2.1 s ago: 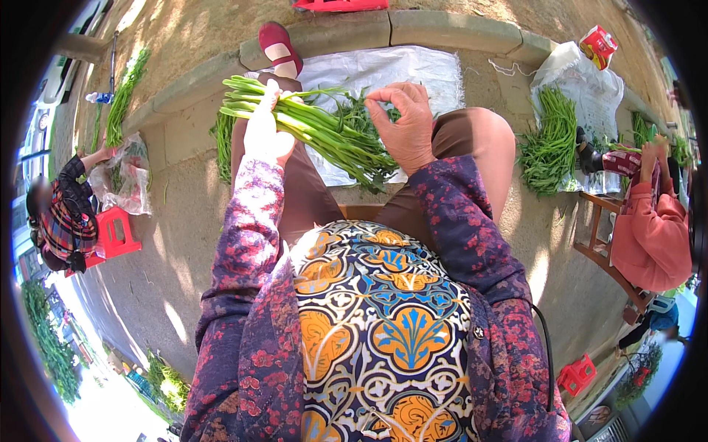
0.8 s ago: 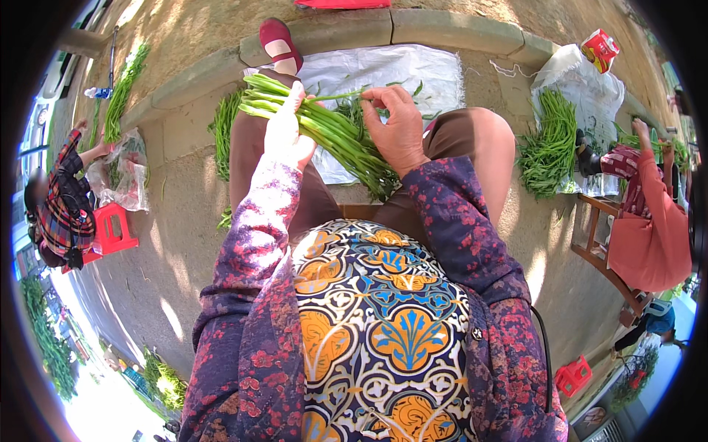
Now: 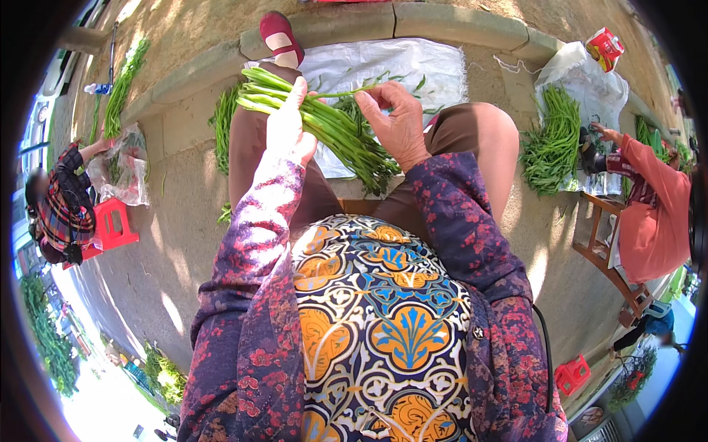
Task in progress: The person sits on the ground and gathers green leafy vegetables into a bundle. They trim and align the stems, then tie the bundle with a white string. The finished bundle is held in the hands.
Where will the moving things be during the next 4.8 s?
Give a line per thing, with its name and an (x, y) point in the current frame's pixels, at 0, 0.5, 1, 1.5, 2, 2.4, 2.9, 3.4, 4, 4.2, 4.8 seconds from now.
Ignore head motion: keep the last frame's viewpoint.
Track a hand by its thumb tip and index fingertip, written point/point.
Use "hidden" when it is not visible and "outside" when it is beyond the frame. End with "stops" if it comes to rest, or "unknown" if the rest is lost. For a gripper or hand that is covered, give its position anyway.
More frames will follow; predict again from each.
bundle of green leafy stems: (317, 120) (317, 117) (301, 113) (314, 117) (301, 116) (305, 117) (305, 114) (301, 113) (309, 115) (310, 115) (303, 115)
left hand: (303, 81)/(301, 87) (312, 81)/(311, 86) (288, 79)/(287, 82) (311, 83)/(309, 89) (286, 81)/(286, 85) (294, 83)/(291, 85) (298, 83)/(296, 86) (281, 81)/(284, 81) (289, 80)/(293, 82) (293, 81)/(297, 83) (300, 82)/(303, 85)
right hand: (360, 101)/(362, 94) (366, 97)/(366, 100) (365, 110)/(365, 109) (380, 97)/(377, 101) (397, 85)/(399, 76) (363, 100)/(356, 104) (362, 114)/(363, 113) (395, 92)/(390, 89) (359, 117)/(354, 119) (355, 124)/(349, 126) (375, 107)/(370, 112)

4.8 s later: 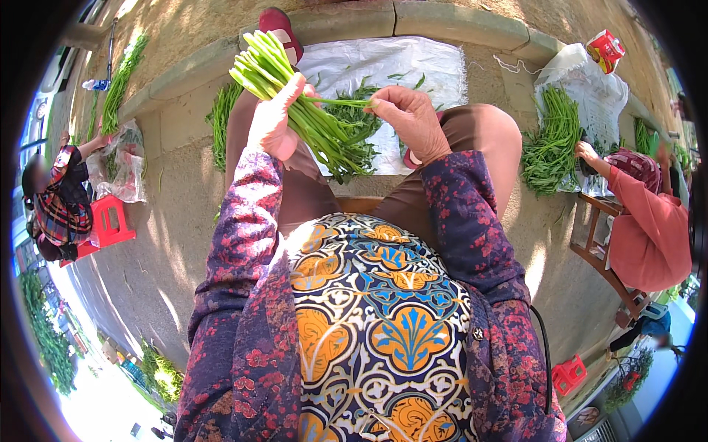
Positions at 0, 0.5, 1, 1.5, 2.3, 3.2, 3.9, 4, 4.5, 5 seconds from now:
bundle of green leafy stems: (301, 110) (298, 107) (297, 101) (311, 98) (292, 111) (288, 110) (344, 75) (349, 69) (366, 81) (331, 123)
left hand: (298, 77)/(301, 80) (305, 85)/(302, 80) (315, 85)/(307, 78) (334, 89)/(327, 79) (280, 85)/(282, 79) (280, 90)/(283, 80) (332, 37)/(332, 37) (340, 31)/(337, 31) (371, 73)/(365, 67) (344, 142)/(340, 137)
right hand: (375, 104)/(369, 109) (379, 112)/(377, 112) (381, 100)/(379, 104) (389, 92)/(382, 99) (405, 77)/(405, 67) (326, 130)/(323, 127) (430, 54)/(429, 61) (474, 60)/(471, 66) (493, 94)/(491, 98) (490, 86)/(493, 83)

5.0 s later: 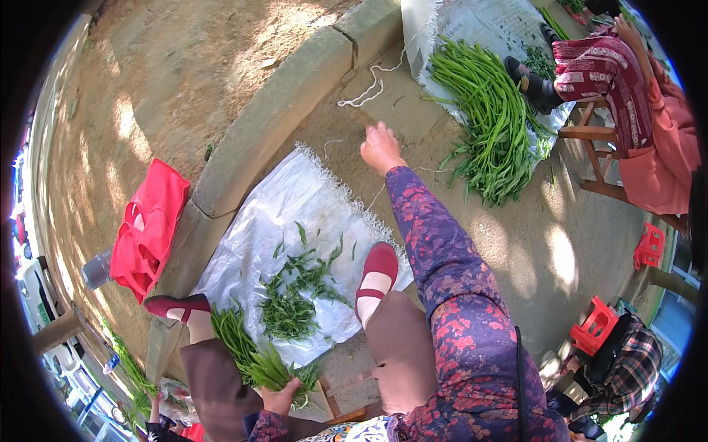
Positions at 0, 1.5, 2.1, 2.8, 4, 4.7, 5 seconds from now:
bundle of green leafy stems: (274, 376) (277, 382) (288, 373) (277, 405) outside outside outside
white string: (374, 86) (374, 86) (374, 86) (199, 353) outside outside outside
left hand: (297, 381)/(290, 377) (295, 385)/(285, 377) (309, 380)/(301, 372) (287, 403)/(279, 401) outside outside outside
right hand: (368, 144)/(369, 133) (363, 154)/(366, 149) (356, 141)/(358, 125) (239, 403)/(205, 372) outside (234, 441)/(241, 428) (217, 440)/(216, 434)

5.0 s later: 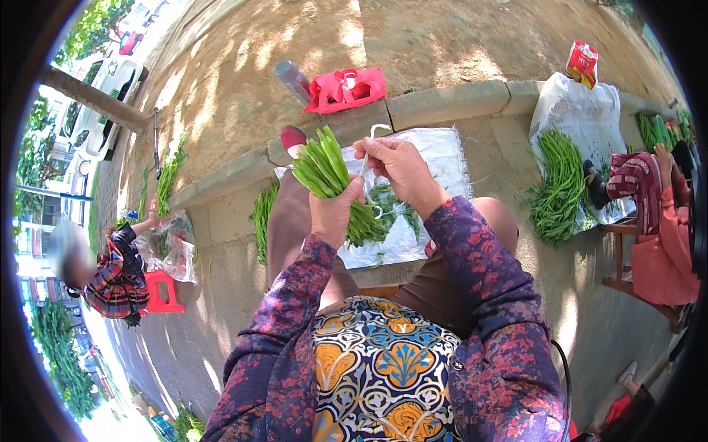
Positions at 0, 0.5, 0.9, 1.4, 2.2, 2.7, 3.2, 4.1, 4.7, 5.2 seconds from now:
bundle of green leafy stems: (340, 192) (345, 202) (315, 190) (319, 186) (322, 191) stops
white string: (366, 171) (368, 178) (349, 161) (343, 172) (351, 181) (345, 181) (345, 171) stops
left hand: (360, 181)/(356, 176) (361, 190)/(359, 188) (331, 173)/(326, 168) (340, 176)/(337, 168) (335, 172)/(331, 167) (335, 171)/(331, 167) (341, 175)/(341, 168) stops
right hand: (368, 142)/(357, 149) (367, 142)/(355, 144) (351, 168)/(342, 165) (350, 173)/(352, 181) (350, 169)/(350, 184) (348, 175)/(349, 187) (351, 168)/(350, 176) (353, 160)/(351, 171) (350, 165)/(349, 178) (350, 167)/(349, 174)

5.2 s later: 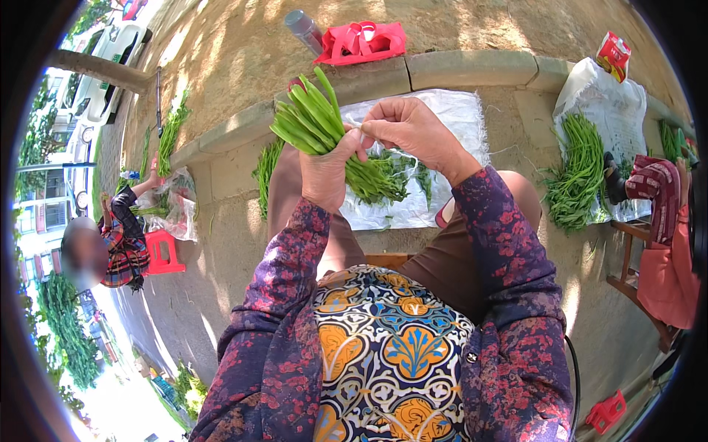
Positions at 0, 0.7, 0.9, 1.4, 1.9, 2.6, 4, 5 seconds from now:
bundle of green leafy stems: (337, 149) (335, 153) (335, 154) (333, 151) (352, 158) (334, 157) (298, 161) (289, 167)
white string: (357, 129) (362, 127) (361, 125) (356, 131) (371, 134) (371, 120) (358, 145) (357, 121)
left hand: (358, 136)/(354, 129) (347, 134)/(338, 127) (344, 135)/(335, 129) (345, 132)/(340, 121) (356, 125)/(357, 128) (335, 125)/(337, 131) (290, 130)/(294, 144) (288, 142)/(292, 154)
right hand: (367, 125)/(365, 134) (375, 108)/(368, 121) (372, 116)/(365, 114) (359, 135)/(358, 129) (377, 107)/(363, 120) (379, 98)/(371, 108) (360, 137)/(346, 134) (375, 98)/(359, 109)

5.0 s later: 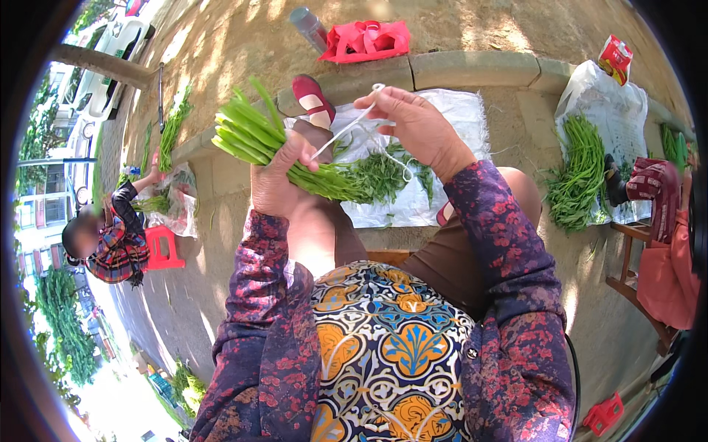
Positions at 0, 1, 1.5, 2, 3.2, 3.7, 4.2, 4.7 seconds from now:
bundle of green leafy stems: (294, 160) (229, 198) (228, 193) (282, 123) (362, 155) (361, 171) (370, 173) (344, 161)
white string: (363, 116) (342, 108) (346, 130) (334, 163) (398, 118) (420, 139) (421, 141) (401, 137)
left hand: (294, 135)/(298, 147) (182, 175)/(191, 188) (189, 161)/(194, 173) (295, 74)/(302, 87) (380, 147)/(387, 135) (385, 175)/(389, 170) (392, 176)/(394, 175) (372, 165)/(368, 161)
right hand: (380, 94)/(364, 105) (489, 57)/(483, 56) (456, 46)/(442, 47) (324, 162)/(333, 157) (402, 58)/(379, 70) (461, 52)/(443, 54) (451, 68)/(438, 73) (429, 87)/(428, 99)

